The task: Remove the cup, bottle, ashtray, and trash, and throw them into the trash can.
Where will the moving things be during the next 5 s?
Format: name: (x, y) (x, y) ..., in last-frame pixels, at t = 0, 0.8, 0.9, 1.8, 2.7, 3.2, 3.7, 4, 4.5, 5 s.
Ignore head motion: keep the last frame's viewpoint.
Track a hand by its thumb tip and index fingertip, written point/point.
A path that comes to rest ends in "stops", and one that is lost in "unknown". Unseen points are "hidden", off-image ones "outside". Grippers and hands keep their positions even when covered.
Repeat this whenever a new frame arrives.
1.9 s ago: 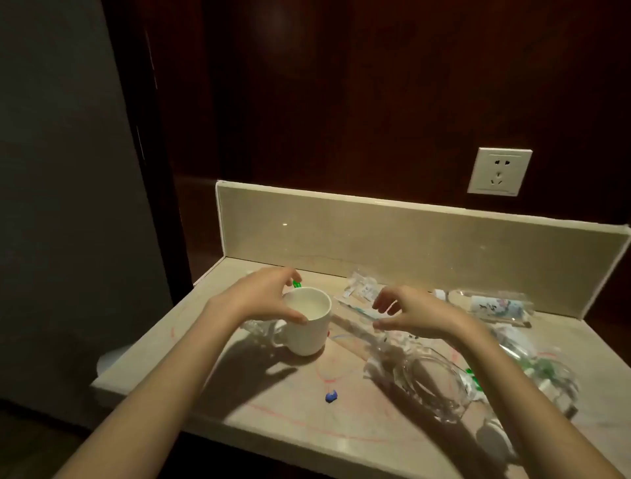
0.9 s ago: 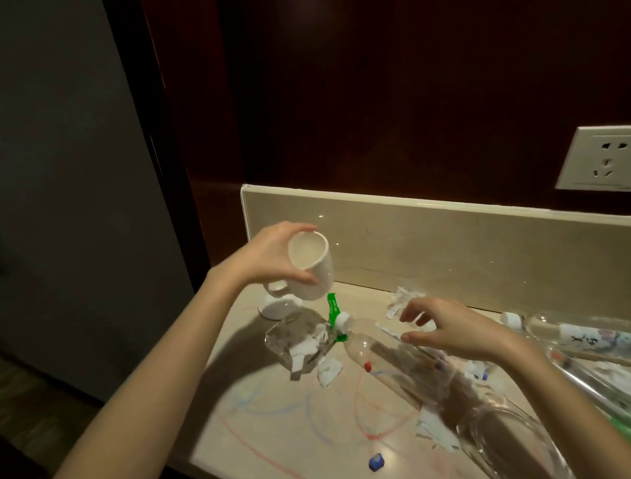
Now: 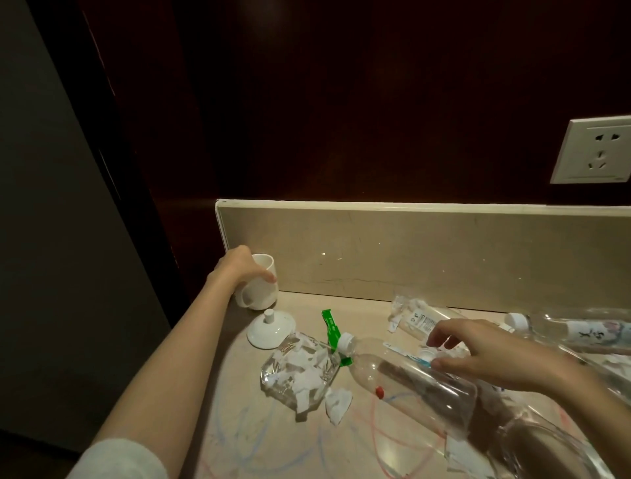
clear plastic bottle with white cap: (411, 384) (401, 358) (406, 331) (423, 283) (364, 298) (368, 289) (350, 322) (304, 360) outside outside
capless clear bottle with blue label: (428, 322) (428, 322) hidden hidden (437, 311) (439, 285) (412, 331) (368, 386) outside outside
left hand: (276, 281)/(251, 267) (311, 239)/(296, 221) (335, 247)/(325, 229) (443, 295)/(433, 271) (379, 312)/(367, 284) (376, 303)/(369, 276) (346, 350)/(346, 306) (286, 443)/(280, 371) outside outside
right hand: (425, 359)/(424, 345) (399, 378)/(424, 359) (402, 355)/(428, 343) (422, 306)/(433, 274) (424, 326)/(443, 305) (428, 299)/(424, 282) (410, 346)/(399, 320) (365, 420)/(351, 374) outside outside

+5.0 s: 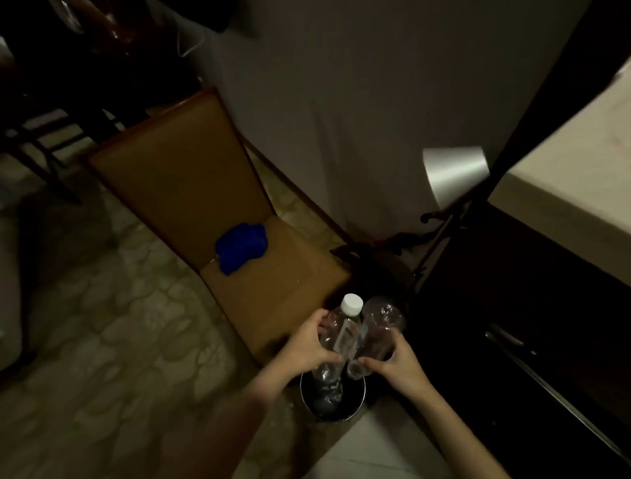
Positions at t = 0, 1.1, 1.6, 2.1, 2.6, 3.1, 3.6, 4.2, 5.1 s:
octagonal glass ashtray: outside outside outside outside outside outside outside outside (413, 310)
heap of torn white paper scraps: outside outside outside outside outside outside outside outside (415, 310)
left hand: (344, 361)/(331, 316) (319, 354)/(322, 315) (349, 314)/(366, 258) outside outside outside outside outside (392, 293)/(385, 291)
right hand: (355, 364)/(369, 330) (344, 352)/(355, 319) (417, 329)/(425, 274) outside outside outside outside outside (444, 310)/(451, 314)

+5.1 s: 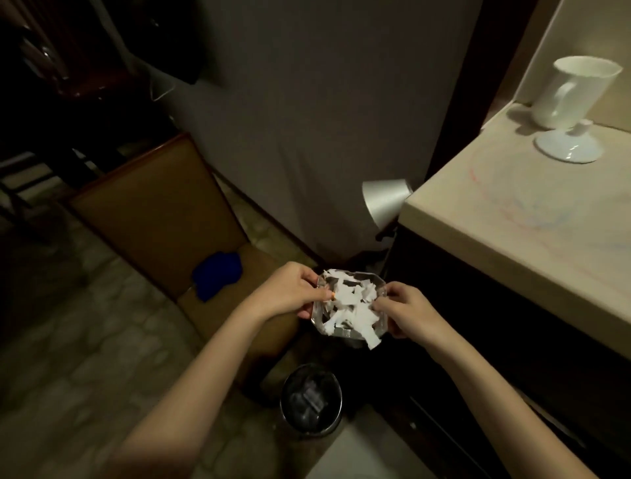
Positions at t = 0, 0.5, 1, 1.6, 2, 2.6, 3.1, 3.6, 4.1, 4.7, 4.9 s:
octagonal glass ashtray: (351, 306) (316, 360) (310, 387) (322, 381) (307, 363) (294, 308) (427, 256) outside (592, 179) (552, 170) (552, 165)
heap of torn white paper scraps: (352, 306) (317, 361) (310, 388) hidden hidden hidden hidden hidden hidden hidden hidden
left hand: (333, 294)/(327, 293) (301, 350)/(300, 344) (292, 383)/(291, 381) (289, 385)/(288, 382) (287, 368)/(284, 363) (280, 300)/(286, 299) (401, 238)/(399, 248) (589, 200)/(564, 209) (539, 170)/(541, 156) (531, 151)/(526, 138) (615, 121)/(611, 112)
right hand: (373, 304)/(377, 306) (327, 362)/(328, 367) (319, 383)/(328, 381) (326, 376)/(331, 370) (317, 362)/(315, 367) (313, 307)/(310, 312) (469, 262)/(470, 275) outside (615, 187)/(630, 198) outside outside

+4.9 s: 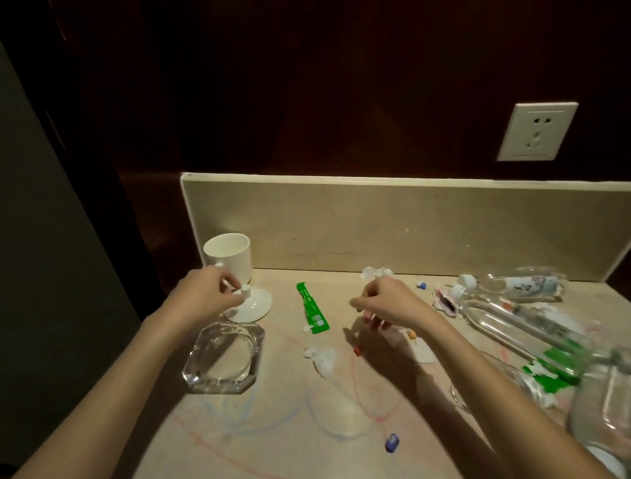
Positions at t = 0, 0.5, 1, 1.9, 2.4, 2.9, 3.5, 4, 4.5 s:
bunch of white and pink paper scraps: (410, 324) (410, 324) (409, 319) (384, 339) (380, 342) (367, 341) (369, 361) (355, 367) (364, 371)
narrow green wrapper: (312, 308) (312, 310) (355, 336) (349, 332) (349, 332) (349, 332) (384, 330) (346, 347) (373, 326)
left hand: (250, 296)/(246, 288) (355, 301)/(337, 296) (391, 303)/(381, 285) (403, 281)/(398, 282) (376, 311)/(378, 320) (327, 305)/(330, 298) (364, 319)/(374, 327) (329, 317)/(339, 315) (352, 327)/(361, 318)
right hand: (360, 300)/(367, 311) (459, 309)/(453, 305) (451, 297)/(448, 286) (445, 320)/(438, 301) (416, 288)/(416, 279) (375, 308)/(370, 304) (408, 309)/(409, 311) (377, 329)/(371, 319) (385, 333)/(386, 318)

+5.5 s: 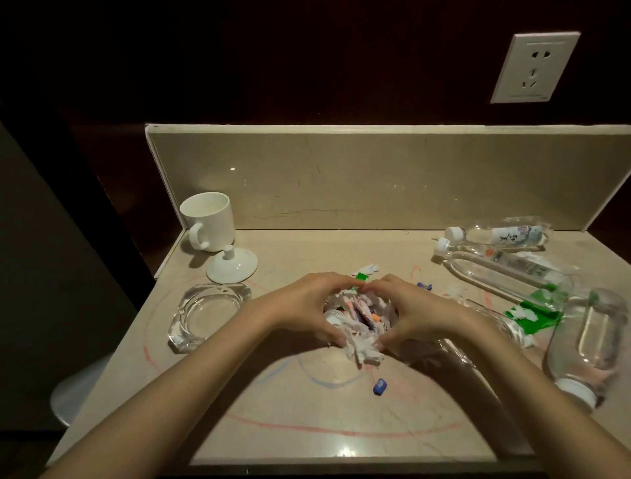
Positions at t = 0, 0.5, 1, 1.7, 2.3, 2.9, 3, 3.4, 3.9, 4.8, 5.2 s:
bunch of white and pink paper scraps: (357, 320) (355, 310) (353, 294) (344, 295) (285, 336) outside outside outside outside outside hidden
left hand: (347, 339)/(363, 279) (347, 308)/(350, 294) (363, 300)/(355, 286) (356, 292)/(341, 290) (295, 319)/(284, 314) outside outside outside outside outside outside/(132, 428)
right hand: (371, 342)/(355, 284) (350, 327)/(347, 304) (350, 303)/(358, 300) (347, 307)/(351, 302) (294, 339)/(299, 331) outside outside outside outside outside (169, 474)/(161, 423)

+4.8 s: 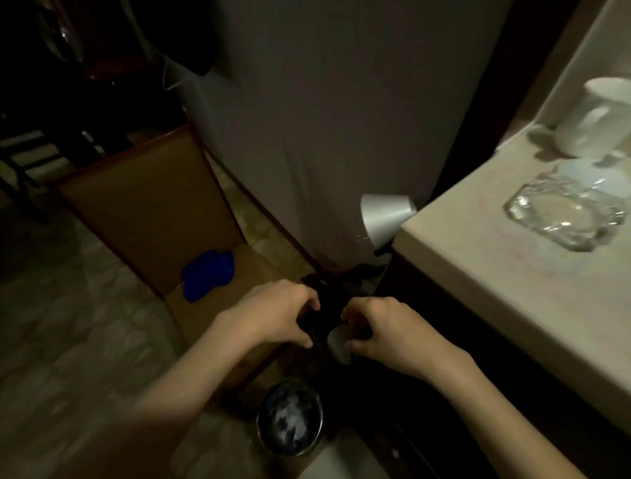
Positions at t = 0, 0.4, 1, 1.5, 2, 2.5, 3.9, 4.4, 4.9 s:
left hand: (316, 342)/(327, 302) (492, 276)/(511, 235) outside outside outside outside outside outside outside
right hand: (339, 343)/(336, 312) (558, 286)/(552, 247) outside outside outside outside outside outside outside

